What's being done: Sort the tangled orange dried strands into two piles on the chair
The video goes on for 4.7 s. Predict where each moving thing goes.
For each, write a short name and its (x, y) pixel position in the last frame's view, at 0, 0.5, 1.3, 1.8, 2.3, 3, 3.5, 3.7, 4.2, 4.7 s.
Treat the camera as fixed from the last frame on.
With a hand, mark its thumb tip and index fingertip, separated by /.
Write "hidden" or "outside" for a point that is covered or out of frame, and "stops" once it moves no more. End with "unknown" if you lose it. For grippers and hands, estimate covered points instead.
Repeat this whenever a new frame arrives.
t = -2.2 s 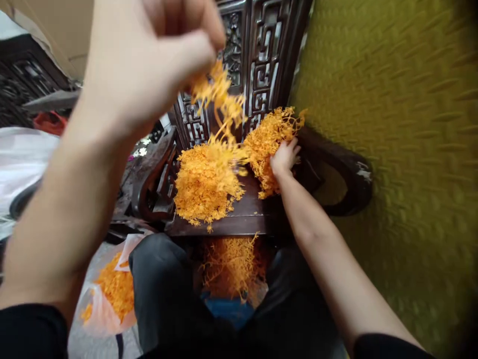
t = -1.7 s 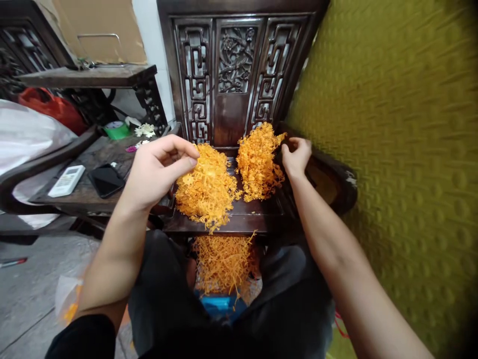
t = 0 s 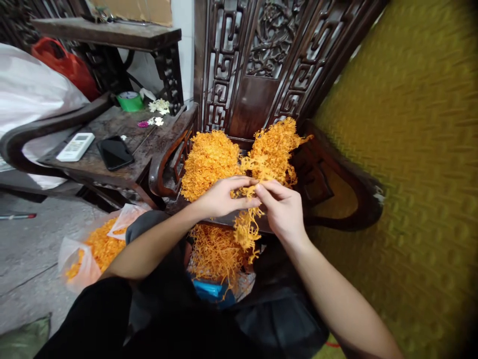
branching sprig of orange dried strands: (247, 211) (244, 194) (261, 202) (255, 190) (246, 194) (243, 203) (243, 206) (240, 214) (245, 202) (242, 196)
left hand: (260, 202)/(262, 188) (256, 184)/(252, 184) (260, 205)/(253, 210) (251, 190)/(247, 194) (247, 202)/(244, 205) (243, 209)/(238, 215) (246, 213)/(238, 218) (242, 217)/(236, 220) (250, 209)/(242, 212) (256, 190)/(244, 193)
right hand: (256, 186)/(255, 183) (256, 189)/(268, 180) (306, 171)/(301, 183) (268, 193)/(268, 208) (293, 184)/(277, 177) (284, 180)/(294, 188) (255, 184)/(259, 197) (289, 163)/(289, 175) (286, 179)/(281, 185) (288, 173)/(279, 166)

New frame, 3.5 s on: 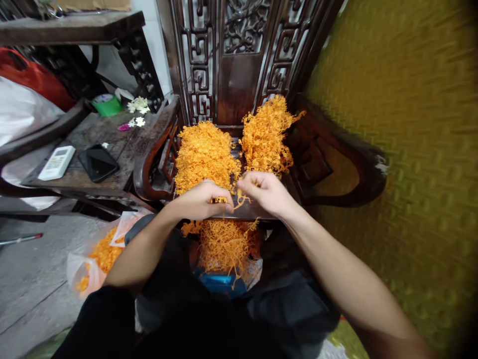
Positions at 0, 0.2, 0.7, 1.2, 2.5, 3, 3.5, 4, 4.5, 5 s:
branching sprig of orange dried strands: (235, 199) (233, 208) (237, 194) (232, 189) (233, 190) (246, 185) (233, 195) (228, 183) (223, 184) (212, 172)
left hand: (237, 207)/(231, 212) (235, 211)/(229, 215) (243, 201)/(236, 205) (245, 181)/(234, 186) (244, 176)/(239, 161) (251, 183)/(242, 159) (248, 174)/(233, 154) (237, 168)/(225, 166) (235, 170)/(228, 167) (215, 153)/(209, 153)
right hand: (243, 175)/(251, 186) (277, 146)/(280, 158) (273, 165)/(269, 172) (276, 158)/(266, 150) (246, 186)/(243, 183) (245, 173)/(242, 172) (315, 129)/(293, 142) (253, 176)/(255, 153) (224, 192)/(226, 169) (265, 156)/(258, 154)

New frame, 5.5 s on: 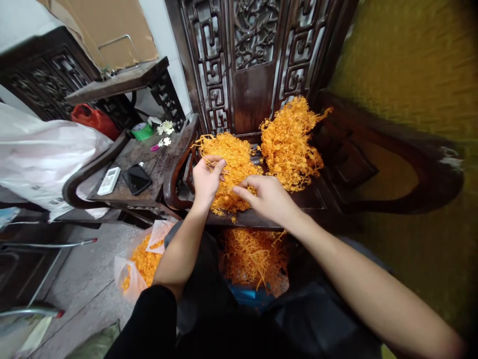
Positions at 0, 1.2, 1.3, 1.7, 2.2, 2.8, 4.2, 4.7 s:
branching sprig of orange dried strands: (223, 179) (257, 188) (261, 188) (253, 190) (263, 184) (231, 202) (226, 204) (214, 203)
left hand: (223, 156)/(217, 157) (252, 228)/(263, 231) (236, 227)/(258, 230) (262, 193)/(253, 185) (262, 193)/(248, 203) (242, 182)/(233, 187) (235, 179)/(225, 185) (229, 181)/(219, 185)
right hand: (234, 190)/(240, 195) (254, 180)/(260, 199) (265, 174)/(270, 190) (266, 173)/(270, 190) (282, 153)/(284, 148) (312, 133)/(319, 142) (280, 147)/(275, 154) (292, 157)/(290, 158)

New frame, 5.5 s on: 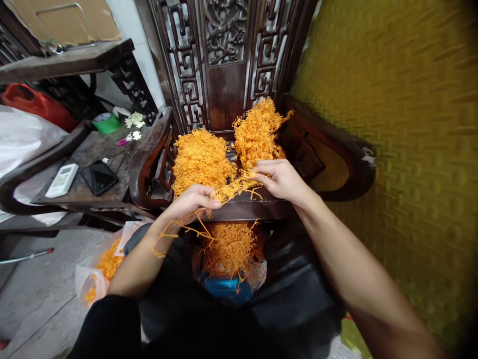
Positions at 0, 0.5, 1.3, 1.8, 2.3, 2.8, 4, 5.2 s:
branching sprig of orange dried strands: (217, 201) (208, 201) (204, 204) (203, 206) (204, 209) (212, 206) (157, 175) (155, 175)
left hand: (221, 207)/(210, 208) (211, 201)/(200, 204) (210, 202)/(200, 205) (213, 205)/(204, 207) (209, 206)/(201, 209) (217, 205)/(208, 207) (169, 165)/(167, 169) (161, 159)/(161, 166)
right hand: (250, 175)/(250, 182) (249, 179)/(242, 173) (232, 185)/(242, 191) (237, 172)/(236, 180) unknown

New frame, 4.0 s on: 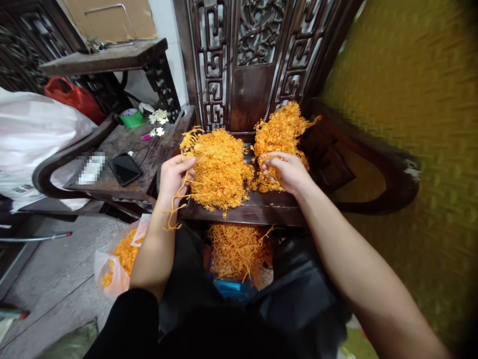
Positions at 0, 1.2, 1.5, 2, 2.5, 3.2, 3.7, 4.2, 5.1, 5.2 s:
branching sprig of orange dried strands: (187, 170) (183, 170) (211, 197) (238, 188) (236, 199) (212, 201) (210, 207) (228, 246) (263, 241) (262, 242)
left hand: (199, 161)/(196, 165) (191, 154)/(189, 161) (224, 166)/(216, 176) (239, 172)/(230, 184) (249, 179)/(237, 187) (231, 186)/(222, 191) (236, 197)/(230, 200) (232, 246)/(228, 252) (255, 261)/(258, 264) (256, 263)/(261, 266)
right hand: (264, 163)/(263, 158) (224, 164)/(223, 145) (238, 151)/(238, 153) (239, 162)/(240, 153) (251, 161)/(252, 164) (254, 179)/(246, 175) (238, 175)/(245, 182) (269, 159)/(275, 167) (268, 186)/(265, 177) (282, 184)/(278, 180)

